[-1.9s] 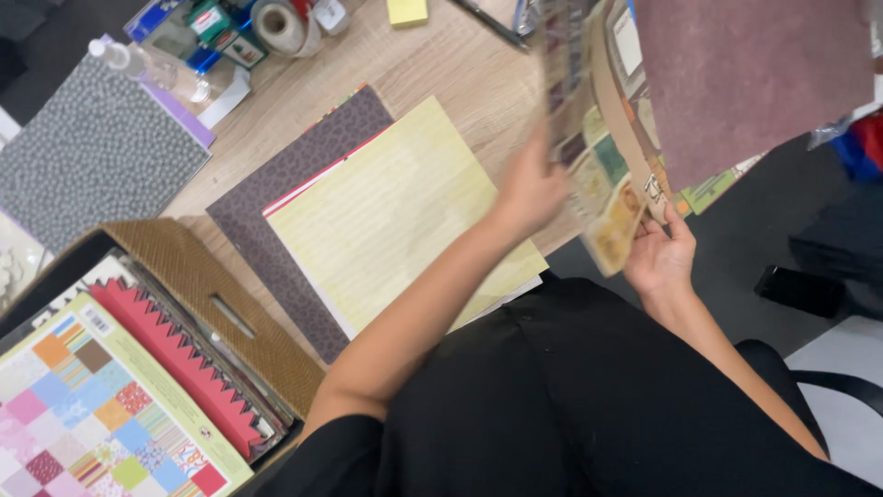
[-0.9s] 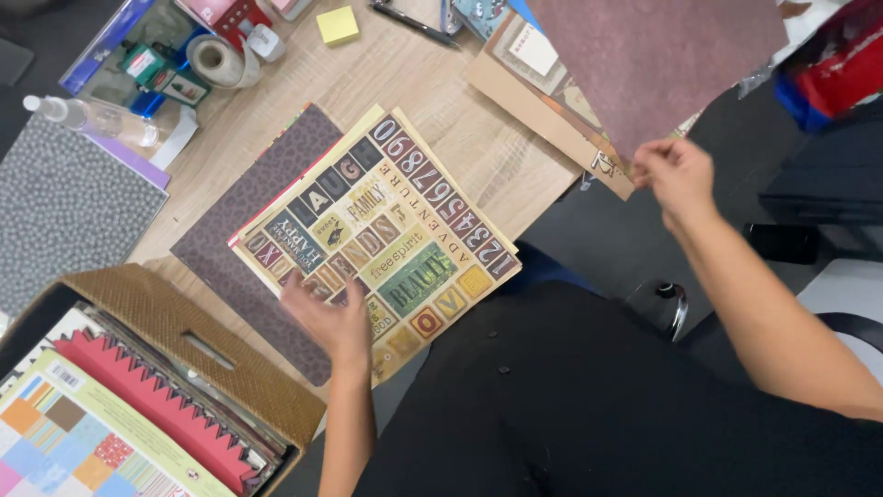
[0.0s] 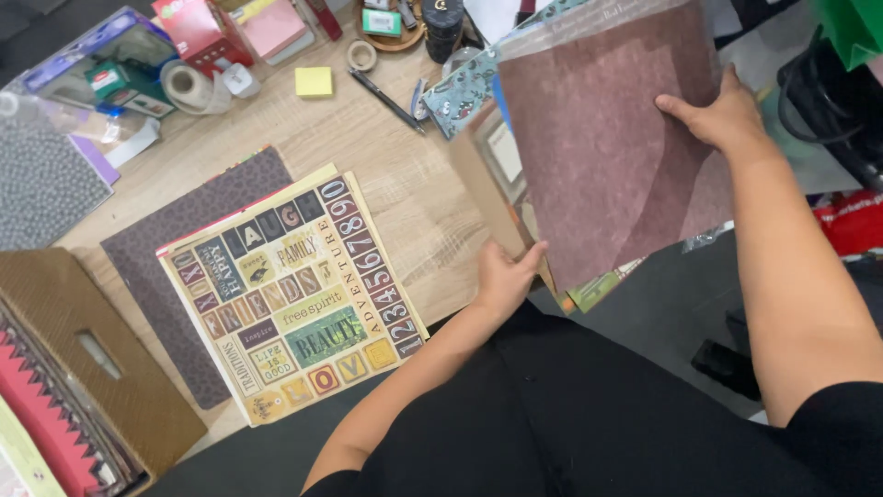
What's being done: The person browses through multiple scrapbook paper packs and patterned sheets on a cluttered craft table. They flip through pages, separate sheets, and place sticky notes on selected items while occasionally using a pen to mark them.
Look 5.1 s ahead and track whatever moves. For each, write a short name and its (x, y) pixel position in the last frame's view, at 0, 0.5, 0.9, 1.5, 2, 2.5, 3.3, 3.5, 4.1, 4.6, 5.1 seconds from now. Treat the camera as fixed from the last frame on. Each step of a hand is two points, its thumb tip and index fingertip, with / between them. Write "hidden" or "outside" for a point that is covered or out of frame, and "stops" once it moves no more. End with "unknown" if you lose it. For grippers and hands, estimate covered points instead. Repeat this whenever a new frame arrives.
mauve mottled sheet: (614, 145) (640, 144) (525, 168) (560, 175) (664, 143) (590, 132) (430, 111) (3, 404) outside outside outside
grey Dog text sheet: (586, 21) outside (503, 49) (505, 64) (458, 165) (438, 166) (525, 141) (525, 141) (525, 141) (534, 135) (536, 140)
blue cartoon sheet: (501, 104) (431, 128) (382, 145) (394, 159) (391, 167) (397, 165) (403, 153) (403, 153) (403, 153) (403, 153) (401, 140)
Christmas tag sheet: (508, 166) (582, 309) (388, 195) (397, 201) stops
tan kraft sheet: (490, 193) (506, 169) (378, 223) stops
left hand: (542, 240)/(533, 249) (541, 226)/(539, 220) (447, 245)/(414, 223) (485, 243)/(460, 215) (480, 242)/(453, 214) (487, 235)/(449, 212) (396, 255)/(380, 243) (245, 343)/(214, 348) outside (402, 218)/(387, 187) (473, 203)/(451, 174)
right hand: (659, 99)/(734, 61) (681, 94)/(737, 66) (586, 150)/(653, 80) (653, 205)/(690, 185) (774, 169)/(790, 168) (709, 136)/(722, 139) (547, 141)/(559, 122) (399, 253)/(384, 232) (496, 215)/(504, 168) (608, 142)/(686, 106) (663, 142)/(682, 119)

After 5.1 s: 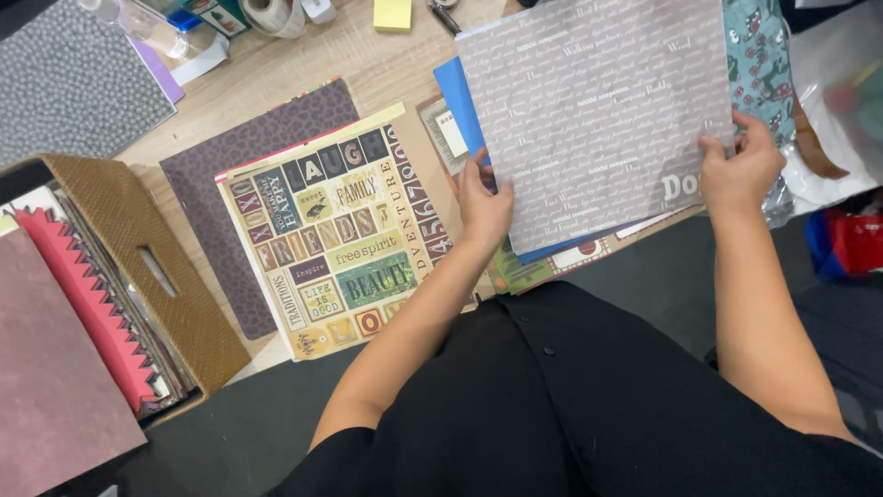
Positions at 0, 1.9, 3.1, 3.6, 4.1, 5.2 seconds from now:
grey Dog text sheet: (596, 117) (751, 121) (625, 128) (712, 127) (761, 123) hidden
blue cartoon sheet: (458, 104) (583, 127) (686, 200) hidden hidden hidden
dark purple sheet: hidden (459, 93) (555, 131) hidden hidden hidden
Christmas tag sheet: (448, 138) (448, 138) (448, 138) (448, 138) (568, 151) (580, 142)
tan kraft sheet: (432, 179) (432, 179) (432, 179) (432, 179) (432, 179) (451, 140)
left hand: (507, 180)/(488, 148) (517, 174)/(479, 139) (560, 191)/(553, 149) (488, 141)/(459, 93) (454, 121)/(441, 98) (489, 167)/(496, 144)
right hand: (708, 136)/(731, 114) (811, 72)/(778, 27) (616, 83)/(626, 92) (722, 56)/(768, 73) (816, 46)/(846, 41) unknown

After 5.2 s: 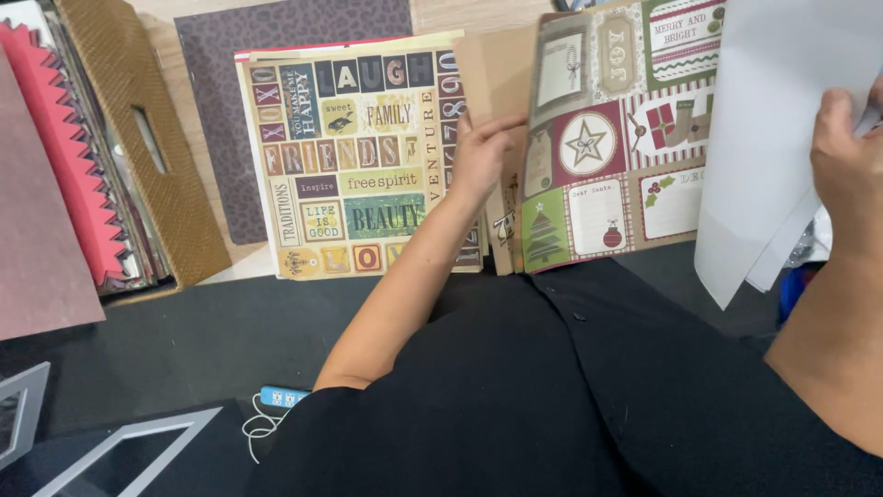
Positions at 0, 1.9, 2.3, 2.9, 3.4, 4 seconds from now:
grey Dog text sheet: hidden (750, 147) (780, 278) (709, 114) (591, 112) (501, 158)
blue cartoon sheet: hidden (656, 132) (546, 161) stops
Christmas tag sheet: (621, 138) (522, 168) stops
tan kraft sheet: (497, 97) (465, 101) (464, 102) (465, 112) stops
left hand: (513, 141)/(526, 119) (464, 151)/(471, 98) (470, 155)/(462, 97) (463, 183)/(445, 137) (544, 134)/(551, 141) (392, 175)/(399, 163)

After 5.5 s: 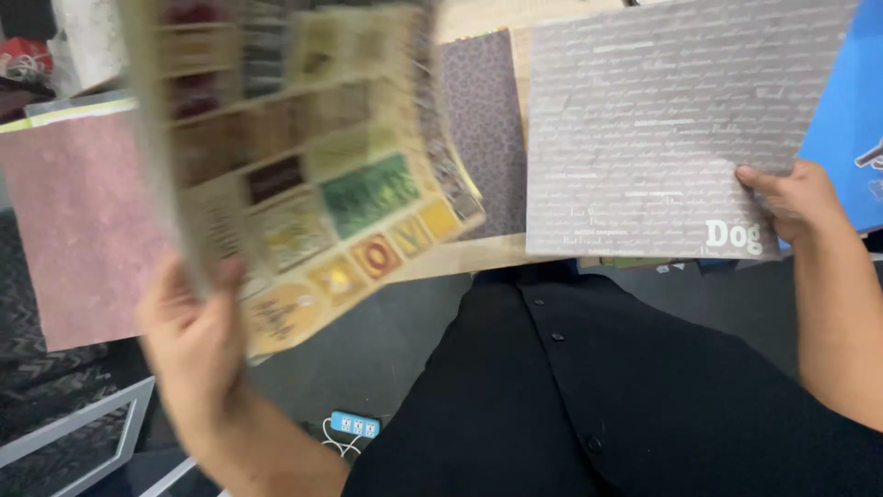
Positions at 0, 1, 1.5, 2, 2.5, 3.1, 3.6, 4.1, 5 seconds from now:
word collage scrapbook sheet: (310, 152) (409, 108) (446, 174) (450, 177) (441, 193) (414, 204) (442, 188) (420, 240) (466, 249)
grey Dog text sheet: (669, 135) (513, 214) (391, 276) stops
bundle of yellow and red-striped sheets: (159, 152) outside (445, 134) (451, 142) (461, 178) (481, 152) (519, 68) (503, 119) (519, 131)
left hand: (240, 256)/(225, 242) (363, 219)/(348, 198) (380, 222)/(352, 197) (383, 220)/(363, 210) (363, 213)/(338, 202) (345, 212)/(320, 203) (323, 210)/(309, 206) (328, 233)/(316, 231) (356, 201)/(347, 195)
right hand: (734, 173)/(740, 161) (571, 101)/(556, 90) (545, 164)/(551, 137) (542, 171)/(545, 137) (543, 163)/(549, 131) (598, 105)/(594, 103) outside outside (691, 28)/(676, 11)

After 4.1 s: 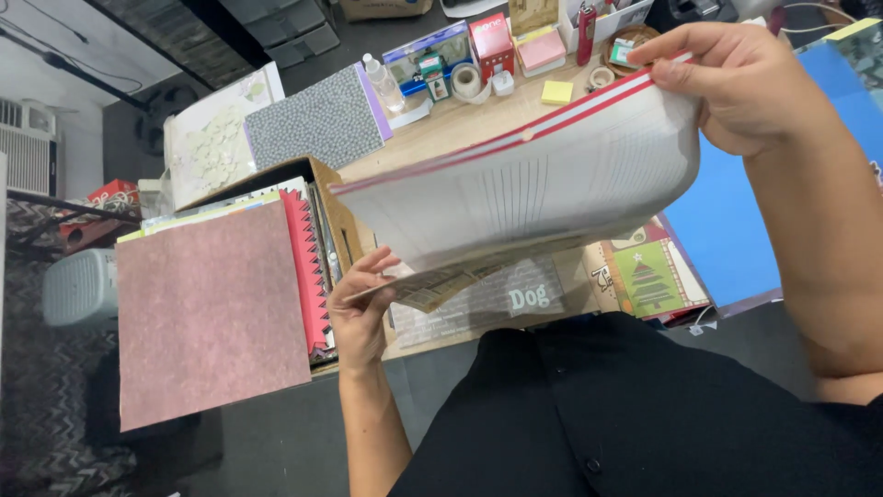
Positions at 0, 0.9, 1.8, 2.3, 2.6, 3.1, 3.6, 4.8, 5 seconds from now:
word collage scrapbook sheet: (476, 269) (511, 279) (510, 287) (508, 288) (509, 292) (508, 293) (526, 289) (527, 200) (524, 192)
bundle of yellow and red-striped sheets: (524, 186) (537, 197) (538, 191) (540, 193) (540, 197) (539, 199) (537, 205) (515, 144) (515, 125)
left hand: (392, 288)/(383, 286) (411, 262)/(404, 259) (417, 256)/(409, 253) (418, 259)/(409, 252) (419, 260)/(411, 255) (419, 263)/(409, 267) (429, 258)/(423, 259) (430, 240)/(413, 234) (426, 240)/(420, 234)
right hand: (652, 72)/(636, 60) (653, 111)/(639, 102) (643, 159)/(639, 115) (644, 164)/(643, 128) (646, 165)/(645, 134) (643, 164)/(653, 151) (629, 170)/(634, 168) (582, 206)/(585, 178) (579, 205)/(587, 174)

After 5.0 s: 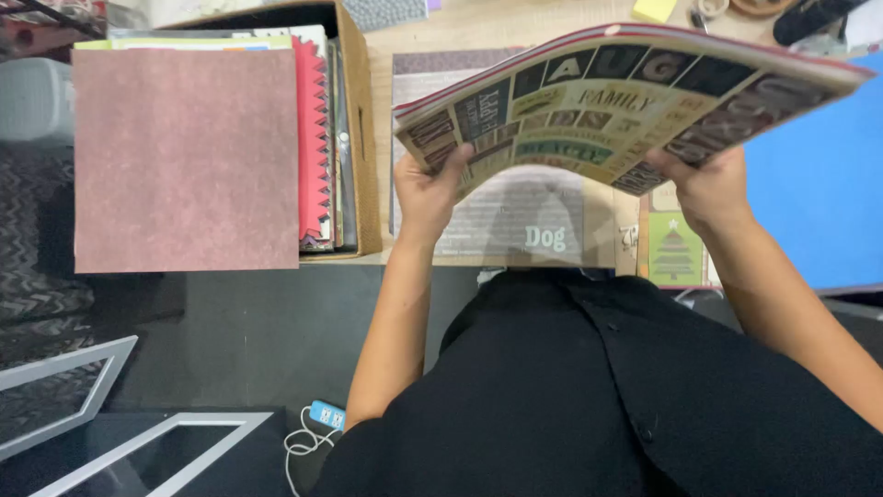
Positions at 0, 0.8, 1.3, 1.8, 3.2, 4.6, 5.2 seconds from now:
word collage scrapbook sheet: (579, 121) (531, 119) (503, 184) (503, 191) stops
bundle of yellow and red-striped sheets: (607, 32) (564, 22) (495, 83) stops
yellow sticky note pad: (654, 8) (654, 8) (654, 8) outside (649, 4) (558, 126) (558, 130)
left hand: (468, 147)/(461, 139) (466, 182)/(458, 164) (449, 216)/(418, 187) (535, 158)/(528, 143) (543, 134)/(535, 126) (560, 150)/(549, 126) (560, 150)/(549, 126)
right hand: (648, 154)/(673, 118) (588, 163)/(600, 149) (577, 227)/(587, 212) (651, 39)/(648, 35) (650, 30)/(646, 9) (560, 143)/(560, 139) (560, 142)/(557, 135)

